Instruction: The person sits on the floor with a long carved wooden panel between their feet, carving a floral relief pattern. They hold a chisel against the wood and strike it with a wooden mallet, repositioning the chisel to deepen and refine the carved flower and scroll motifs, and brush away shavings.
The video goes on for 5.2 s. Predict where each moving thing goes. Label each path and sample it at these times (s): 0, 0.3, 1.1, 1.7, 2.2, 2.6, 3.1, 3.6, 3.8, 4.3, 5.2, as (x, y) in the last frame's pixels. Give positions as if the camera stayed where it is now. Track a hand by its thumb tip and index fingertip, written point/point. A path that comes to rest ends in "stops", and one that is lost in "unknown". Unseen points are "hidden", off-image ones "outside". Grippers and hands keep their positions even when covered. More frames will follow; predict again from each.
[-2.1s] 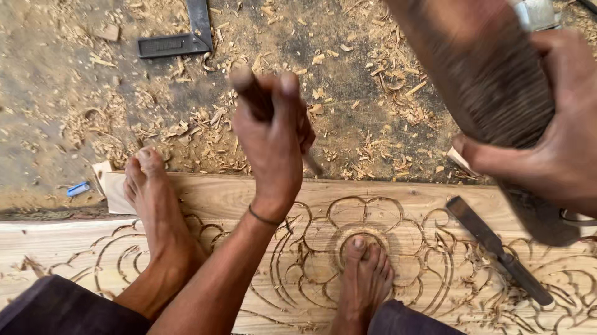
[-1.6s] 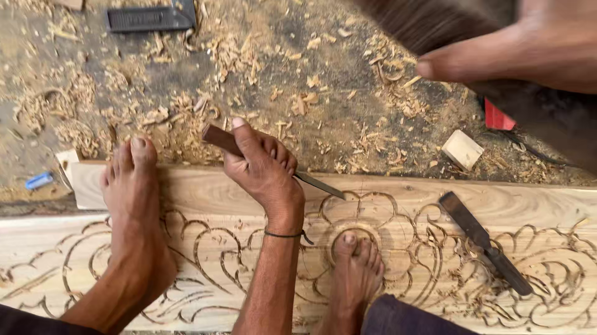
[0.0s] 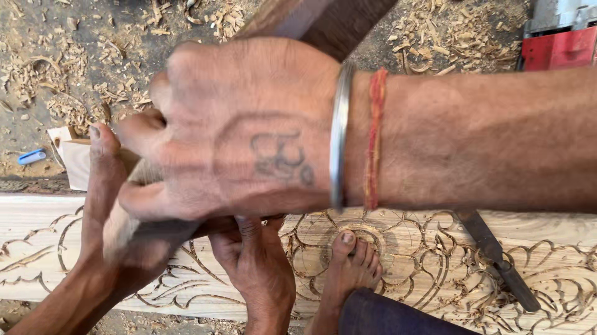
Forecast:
narrow wooden-handled chisel: (250, 220) (235, 218) (267, 199) (270, 198) (273, 188) (282, 176) (304, 159) (300, 157) (303, 156) (315, 147) (332, 136)
wooden block mallet: (238, 121) (233, 115) (166, 126) (207, 123) (227, 101) (280, 76) (322, 56) (319, 31) (297, 10) (332, 23) (378, 4)
left hand: (239, 211)/(236, 198) (235, 212)/(232, 200) (250, 189)/(256, 186) (256, 187)/(263, 187) (267, 174)/(269, 175) (283, 159)/(287, 166) (315, 141)/(312, 147) (312, 140)/(309, 146) (315, 140)/(310, 145) (329, 128)/(322, 138) (350, 119)/(339, 124)
right hand: (193, 190)/(120, 170) (177, 170)/(113, 159) (176, 145)/(122, 119) (200, 158)/(123, 147) (192, 108)/(173, 73) unknown

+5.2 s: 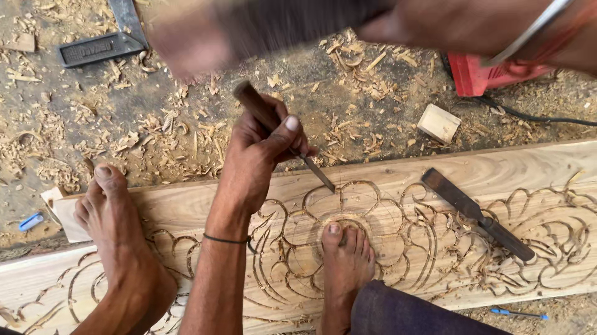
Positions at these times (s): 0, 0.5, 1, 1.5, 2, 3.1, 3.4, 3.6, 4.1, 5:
narrow wooden-handled chisel: (285, 137) (298, 134) (299, 145) (306, 163) hidden (295, 167) (268, 108) (308, 94) (371, 76) (442, 136)
wooden block mallet: (317, 14) (370, 27) (388, 6) (377, 62) (478, 150) (508, 152) (507, 140) (542, 141) outside (558, 95)
left hand: (296, 118)/(289, 124) (308, 115)/(301, 118) (313, 133)/(304, 137) (324, 153)/(318, 159) (340, 198)/(336, 196) (287, 130)/(294, 154) (256, 65)/(266, 98) (308, 43)/(317, 52) (381, 20)/(393, 43) (503, 132)/(472, 140)
right hand: (333, 243)/(349, 227) (332, 244)/(349, 224) (425, 79)/(410, 6) (381, 89)/(382, 31) (411, 134)/(305, 159) (461, 193)/(517, 91) (477, 173)/(523, 78) (494, 180)/(535, 95) (439, 222)/(473, 176) (386, 190)/(403, 181)

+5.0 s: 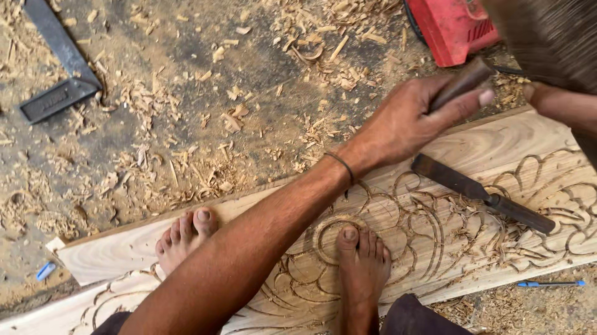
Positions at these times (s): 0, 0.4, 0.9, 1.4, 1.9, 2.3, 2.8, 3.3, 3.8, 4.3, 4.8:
narrow wooden-handled chisel: (427, 114) (410, 95) (422, 98) (409, 97) (388, 96) (376, 95) (370, 109) (375, 150) (323, 89) (279, 83) (312, 118)
wooden block mallet: (555, 42) (550, 0) (522, 13) (540, 1) outside outside (501, 0) (501, 74) (542, 69) (585, 42) (541, 48)
left hand: (492, 100)/(464, 110) (474, 68)/(457, 89) (491, 80)/(466, 88) (468, 73)/(451, 85) (434, 70)/(420, 83) (415, 67)/(406, 86) (410, 85)/(406, 90) (415, 138)/(417, 128) (368, 87)/(361, 78) (279, 30)/(286, 36) (293, 68)/(302, 88)
right hand: (375, 183)/(398, 165) (353, 229)/(365, 228) (348, 227)/(359, 229) (351, 227)/(358, 227) (352, 228)/(360, 227) (354, 226)/(358, 228) (354, 228)/(360, 225) (422, 154)/(422, 107) (507, 117)/(535, 15) (512, 97)/outside (492, 102)/outside

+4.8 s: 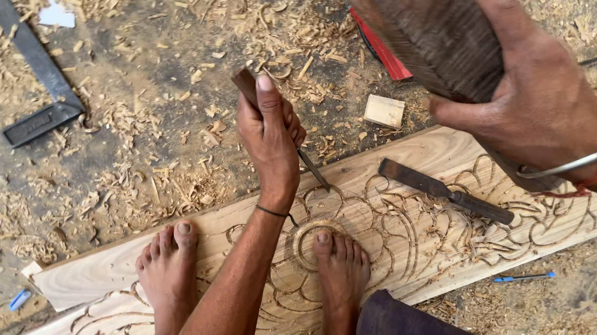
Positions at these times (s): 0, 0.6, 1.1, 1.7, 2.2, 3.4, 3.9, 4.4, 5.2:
narrow wooden-handled chisel: (283, 130) (290, 128) (294, 127) (305, 125) (327, 122) (339, 130) (333, 141) (337, 169) hidden
wooden block mallet: (462, 61) (364, 19) (299, 28) (288, 17) (375, 30) (465, 31) (420, 82) (445, 103) (481, 151)
left hand: (261, 87)/(273, 105) (278, 86)/(290, 97) (284, 82)/(294, 95) (305, 78)/(310, 94) (339, 73)/(342, 88) (358, 88)/(353, 100) (354, 118)/(343, 136) (372, 143)/(346, 177) (352, 190)/(348, 195)
right hand: (434, 108)/outside (323, 249)/(333, 247) (320, 246)/(332, 245) (317, 244)/(331, 243) (316, 244)/(328, 242) (316, 239)/(328, 237) (313, 243)/(319, 226) (319, 241)/(324, 229) (345, 243)/(317, 207)

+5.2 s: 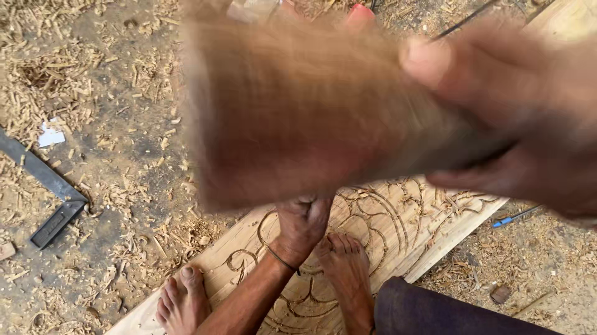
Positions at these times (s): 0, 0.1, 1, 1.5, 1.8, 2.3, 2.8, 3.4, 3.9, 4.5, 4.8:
narrow wooden-handled chisel: hidden hidden (282, 172) (309, 189) (322, 196) (317, 203) (297, 178) (264, 134) (268, 129) (311, 124) (303, 125)
wooden block mallet: (401, 116) (414, 157) (404, 123) (401, 121) (406, 135) (409, 149) (437, 181) (421, 110) (422, 117) (432, 117) (435, 116)
left hand: (327, 190)/(325, 196) (329, 189)/(328, 188) (298, 147)/(296, 173) (337, 163)/(318, 196) (345, 181)/(330, 202) (340, 194)/(341, 190) (356, 205)/(347, 207) (277, 106)/(279, 134) (279, 98)/(292, 116) (337, 100)/(328, 120) (313, 96)/(319, 116)
right hand: (328, 236)/(287, 211) (387, 193)/(313, 189) (419, 182)/(370, 91) (419, 180)/(371, 86) (426, 184)/(381, 98) (428, 202)/(382, 134) (455, 200)/(386, 198) (424, 155)/(415, 71) (417, 161)/(413, 69) (422, 157)/(421, 67) (424, 157)/(431, 58)

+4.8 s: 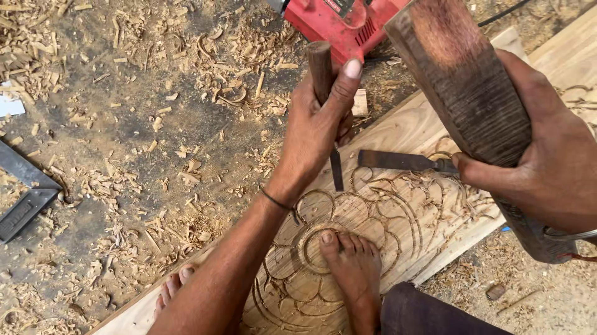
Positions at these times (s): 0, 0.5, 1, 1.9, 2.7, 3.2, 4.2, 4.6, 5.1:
narrow wooden-handled chisel: (328, 115) (403, 91) (404, 105) (406, 157) (395, 150) (402, 153) (395, 230) (413, 133) (393, 143)
wooden block mallet: (485, 121) (596, 185) (579, 263) (554, 214) (557, 145) (531, 142) (560, 250) (550, 260) (533, 302)
left hand: (351, 84)/(345, 103) (446, 64)/(416, 88) (261, 295)/(263, 275) (280, 297)/(258, 282) (281, 303)/(276, 280) (295, 293)/(289, 265) (426, 247)/(431, 233) (471, 157)/(431, 143) (458, 131)/(414, 143)
right hand: (461, 165)/(496, 51) (528, 216)/(590, 144) (532, 275)/(550, 257) (501, 190)/(510, 179) (500, 159)/(511, 152) (505, 171)/(514, 166) (511, 259)/(502, 256) (491, 278)/(535, 234) (476, 314)/(566, 274)

